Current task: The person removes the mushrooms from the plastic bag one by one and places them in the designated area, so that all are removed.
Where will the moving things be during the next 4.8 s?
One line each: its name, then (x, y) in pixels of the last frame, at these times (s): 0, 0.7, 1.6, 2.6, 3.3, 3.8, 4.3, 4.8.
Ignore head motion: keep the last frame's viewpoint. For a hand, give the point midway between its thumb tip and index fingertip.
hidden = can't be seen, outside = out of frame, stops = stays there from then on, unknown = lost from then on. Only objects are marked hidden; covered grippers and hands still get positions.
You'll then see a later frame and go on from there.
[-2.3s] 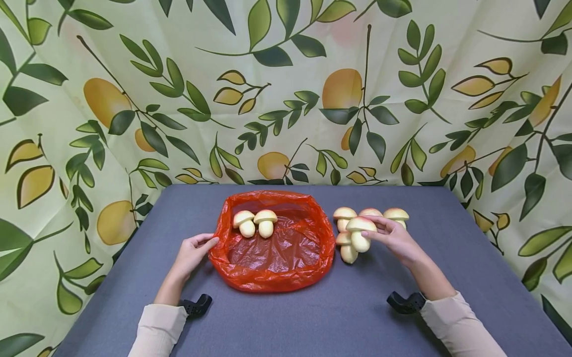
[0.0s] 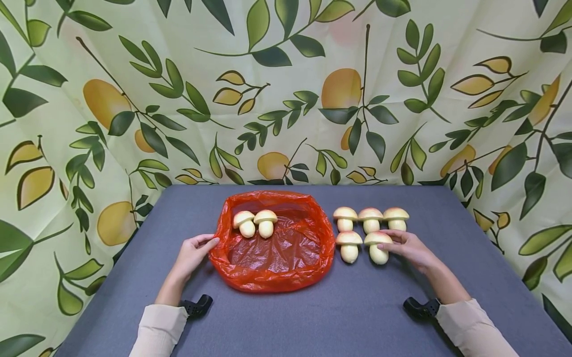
right hand: (383, 240) (381, 243) (382, 241) (390, 233) (380, 226) (364, 226) (346, 228) (335, 233)

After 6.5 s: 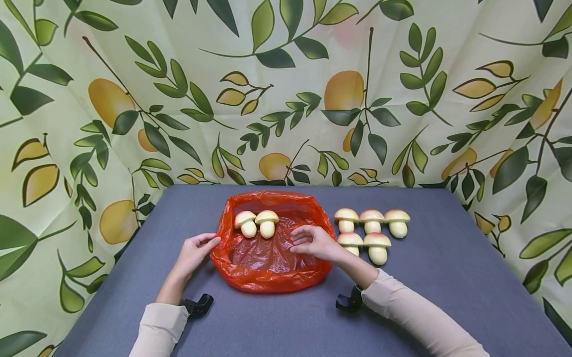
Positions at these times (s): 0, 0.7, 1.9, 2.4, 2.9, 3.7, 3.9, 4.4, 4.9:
right hand: (293, 244) (281, 243) (267, 224) stops

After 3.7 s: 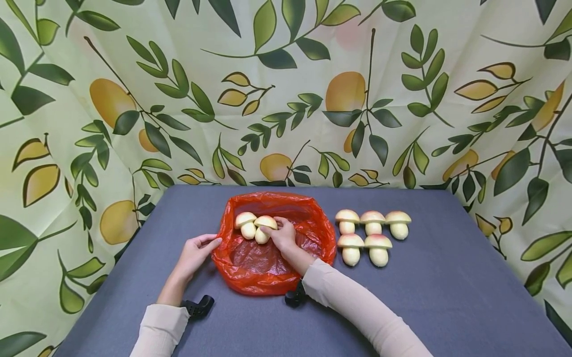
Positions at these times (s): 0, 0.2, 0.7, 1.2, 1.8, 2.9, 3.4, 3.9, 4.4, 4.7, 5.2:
cream toy mushroom with a pinkish cap: (265, 228) (264, 228) (265, 229) (266, 229) (271, 238) (289, 245) (303, 242) (317, 242) (334, 238) (340, 240) (358, 238)
right hand: (269, 223) (269, 224) (271, 224) (271, 224) (276, 233) (293, 238) (309, 235) (323, 234) (339, 231) (345, 233) (362, 231)

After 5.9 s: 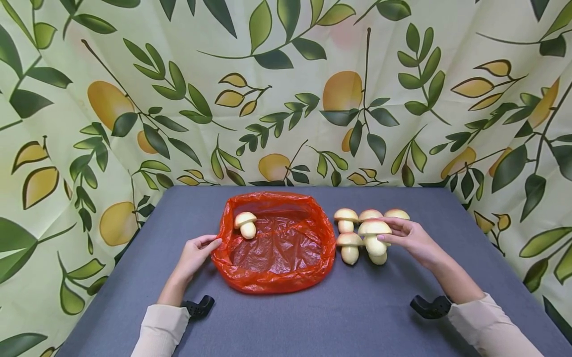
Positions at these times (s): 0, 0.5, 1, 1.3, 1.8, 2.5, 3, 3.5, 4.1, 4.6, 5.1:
cream toy mushroom with a pinkish cap: (375, 236) (388, 238) (395, 238) (399, 239) (403, 241) (406, 246) stops
right hand: (382, 230) (394, 232) (403, 233) (407, 234) (412, 235) (414, 240) (415, 243) (413, 243) (413, 243) (415, 242) (420, 239)

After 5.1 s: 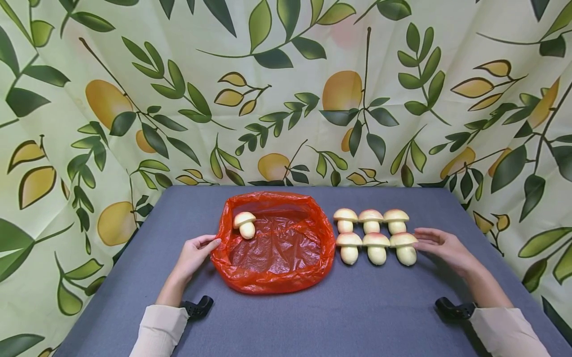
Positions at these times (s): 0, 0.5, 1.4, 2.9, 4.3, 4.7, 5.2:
right hand: (420, 239) (419, 231) (396, 226) (356, 229) (330, 233) (320, 235) (308, 239)

